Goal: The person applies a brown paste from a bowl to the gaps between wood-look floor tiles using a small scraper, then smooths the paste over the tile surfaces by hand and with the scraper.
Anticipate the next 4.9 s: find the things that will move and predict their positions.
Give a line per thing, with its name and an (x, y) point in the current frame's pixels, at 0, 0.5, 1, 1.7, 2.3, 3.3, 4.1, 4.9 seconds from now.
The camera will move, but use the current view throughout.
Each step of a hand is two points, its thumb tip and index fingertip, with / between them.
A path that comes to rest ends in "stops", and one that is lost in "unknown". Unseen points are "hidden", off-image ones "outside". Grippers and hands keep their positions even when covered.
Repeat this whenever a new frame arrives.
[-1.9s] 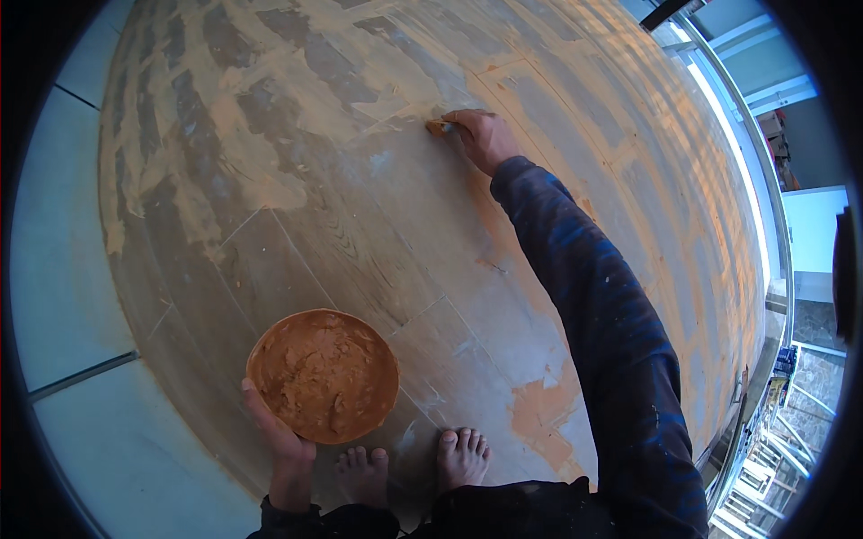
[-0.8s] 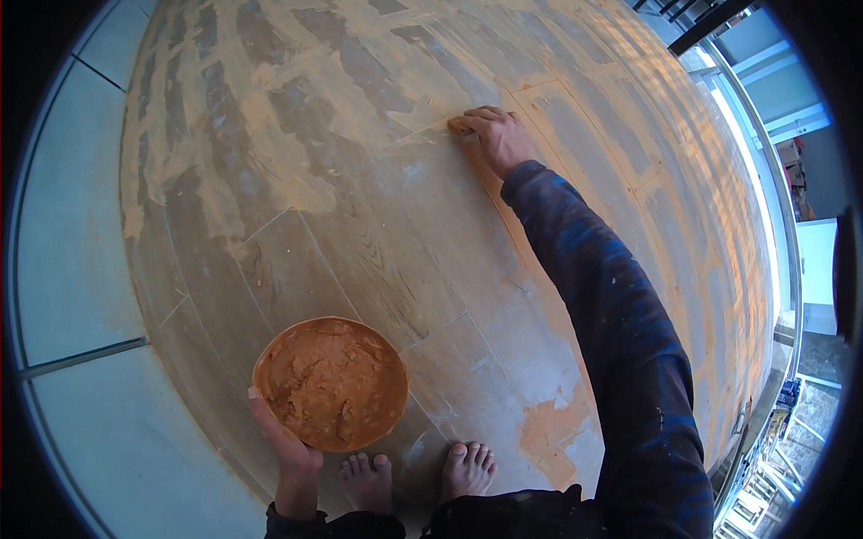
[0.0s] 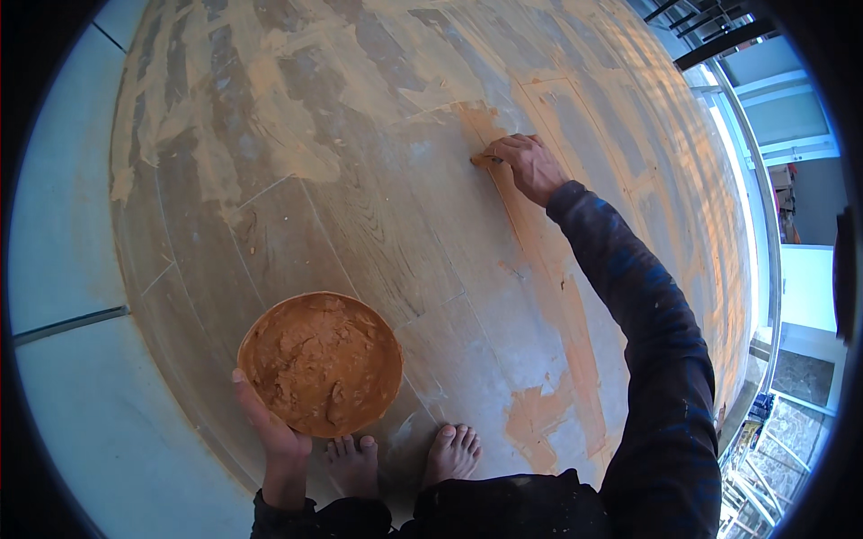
orange bowl of brown paste: (320, 364) (327, 366) hidden hidden (302, 386) (310, 374) (309, 384) (315, 370)
small paste-covered scraper: (484, 159) (535, 307) (397, 128) (382, 132) (389, 149) (456, 276) (396, 152) (457, 242)
right hand: (518, 163)/(493, 153) (546, 314)/(531, 300) (414, 150)/(408, 138) (405, 141)/(391, 134) (409, 162)/(397, 154) (484, 292)/(461, 273) (422, 154)/(404, 147) (486, 268)/(466, 250)

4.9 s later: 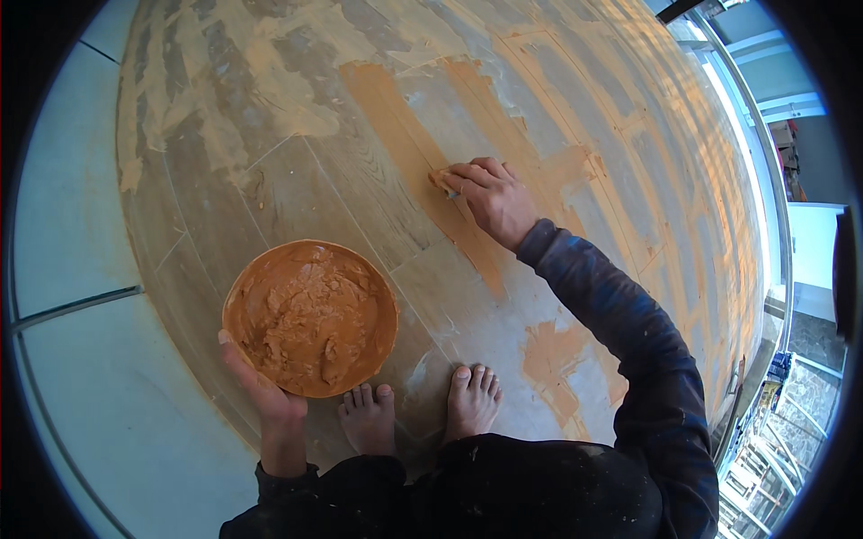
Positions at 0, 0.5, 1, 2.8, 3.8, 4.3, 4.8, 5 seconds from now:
orange bowl of brown paste: (310, 318) (298, 331) (300, 319) (312, 309) (298, 317) stops
small paste-covered scraper: (444, 182) (420, 149) (510, 304) (542, 383) (456, 213) (458, 239) (476, 229) (399, 298)
left hand: (212, 344)/(246, 304) (213, 356)/(242, 320) (210, 340)/(240, 303) (210, 326)/(243, 288) (215, 344)/(242, 304) stops
right hand: (475, 206)/(453, 189) (454, 156)/(432, 151) (532, 327)/(513, 308) (557, 395)/(548, 380) (474, 239)/(467, 209) (459, 267)/(456, 241) (475, 257)/(473, 230) (417, 312)/(410, 286)

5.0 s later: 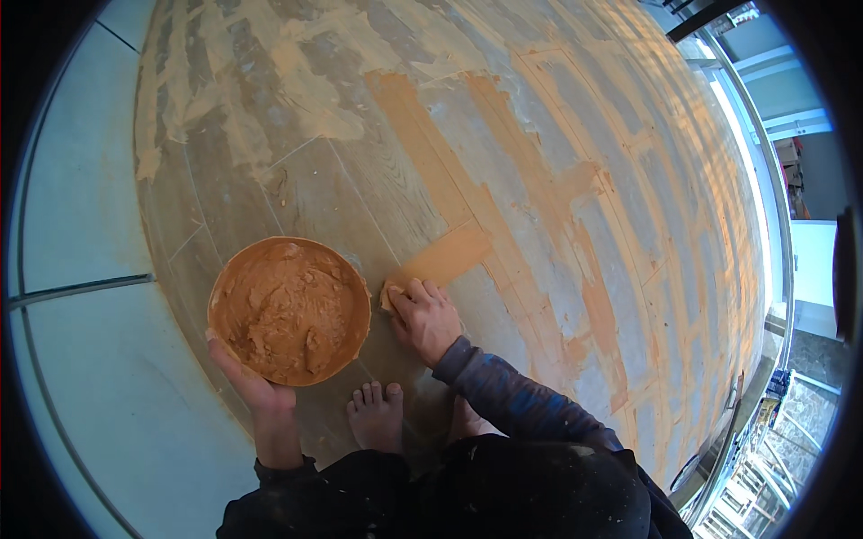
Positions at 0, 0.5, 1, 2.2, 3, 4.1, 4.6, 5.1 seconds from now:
orange bowl of brown paste: (290, 311) (295, 316) (300, 320) (287, 313) (289, 291) (301, 275) (305, 264) (288, 283)
small paste-covered scraper: (391, 296) (401, 287) (393, 153) (454, 309) (430, 274) (402, 109) (393, 106) (383, 115)
right hand: (408, 311)/(402, 285) (416, 290)/(411, 272) (407, 172)/(398, 150) (474, 306)/(456, 296) (448, 284)/(430, 269) (417, 120)/(415, 109) (407, 113)/(408, 105) (406, 121)/(404, 114)

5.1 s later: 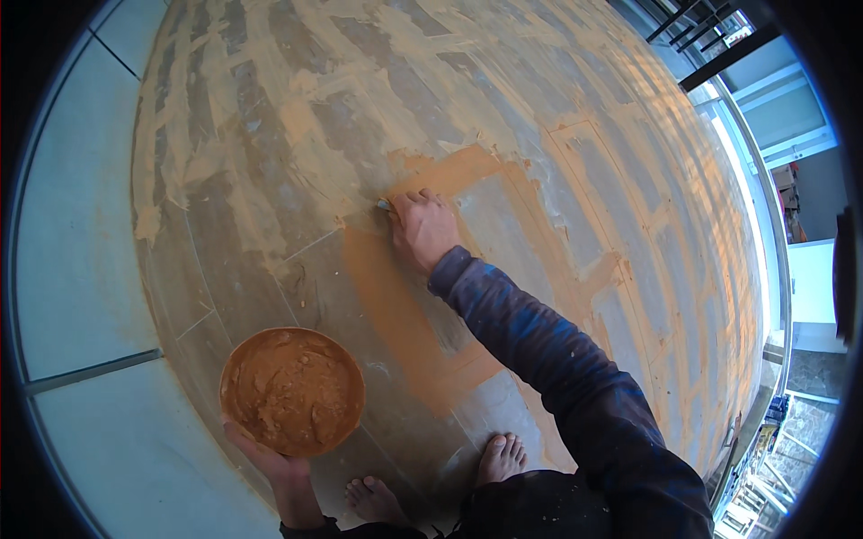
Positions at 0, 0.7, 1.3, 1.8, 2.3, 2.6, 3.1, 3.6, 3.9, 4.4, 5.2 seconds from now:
orange bowl of brown paste: (293, 392) (307, 409) (302, 412) (284, 433) (267, 439) (275, 435) (268, 440) (273, 437) stops
small paste-covered scraper: (386, 203) (500, 141) (428, 188) (313, 230) (363, 210) (261, 272) (274, 304) (295, 234) (317, 296) (306, 258) (294, 234)
left hand: (224, 418)/(243, 381) (233, 425)/(259, 389) (235, 439)/(255, 405) (230, 461)/(244, 427) (214, 468)/(226, 433) stops
right hand: (411, 212)/(410, 202) (499, 147)/(498, 145) (436, 205)/(435, 195) (320, 248)/(323, 242) (356, 216)/(364, 212) (270, 283)/(271, 276) (292, 296)/(285, 290) (308, 242)/(298, 233) (336, 309)/(319, 289) (331, 263)/(319, 258) (316, 236)/(302, 230)

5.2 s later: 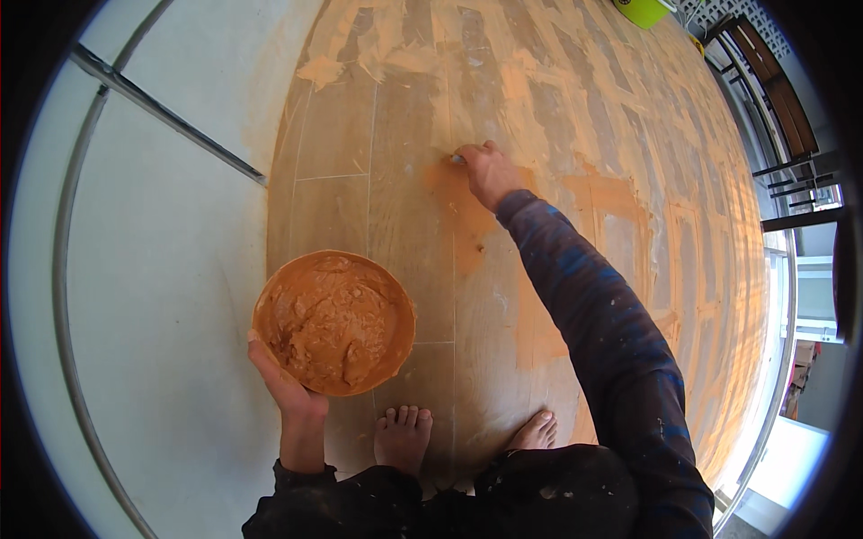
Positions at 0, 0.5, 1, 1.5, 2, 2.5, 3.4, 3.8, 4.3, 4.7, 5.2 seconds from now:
orange bowl of brown paste: (334, 323) (332, 326) (360, 326) (370, 315) (397, 339) (353, 366) (312, 432) stops
small paste-covered scraper: (454, 159) (449, 352) (442, 342) (400, 485) (400, 386) (463, 271) (437, 190) (449, 364) (448, 365) (433, 197) (438, 251)
left hand: (249, 335)/(281, 302) (250, 335)/(280, 305) (265, 323)/(305, 293) (267, 314)/(315, 284) (299, 327)/(342, 303) (271, 354)/(308, 330) (233, 452)/(256, 419) (229, 450)/(254, 415) (229, 451)/(253, 417) (231, 447)/(256, 413) (228, 445)/(254, 410)
right hand: (474, 172)/(463, 160) (473, 352)/(456, 336) (457, 352)/(443, 336) (441, 472)/(412, 476) (418, 400)/(406, 379) (480, 282)/(468, 261) (459, 205)/(446, 195) (470, 367)/(445, 353) (461, 366)/(450, 351) (457, 212)/(442, 199) (463, 268)/(442, 251)

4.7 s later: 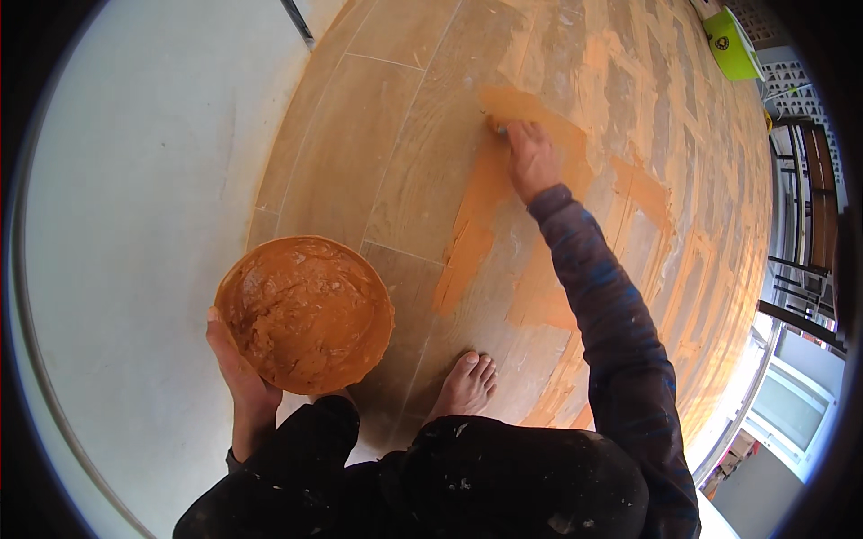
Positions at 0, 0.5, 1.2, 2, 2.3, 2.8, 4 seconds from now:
small paste-covered scraper: (498, 127) (491, 173) (512, 78) (432, 247) (394, 219) (421, 233) (369, 231)
right hand: (515, 148)/(506, 131) (508, 198)/(497, 174) (527, 92)/(517, 77) (451, 275)/(424, 258) (424, 242)/(396, 227) (447, 246)/(421, 231) (393, 229)/(369, 221)

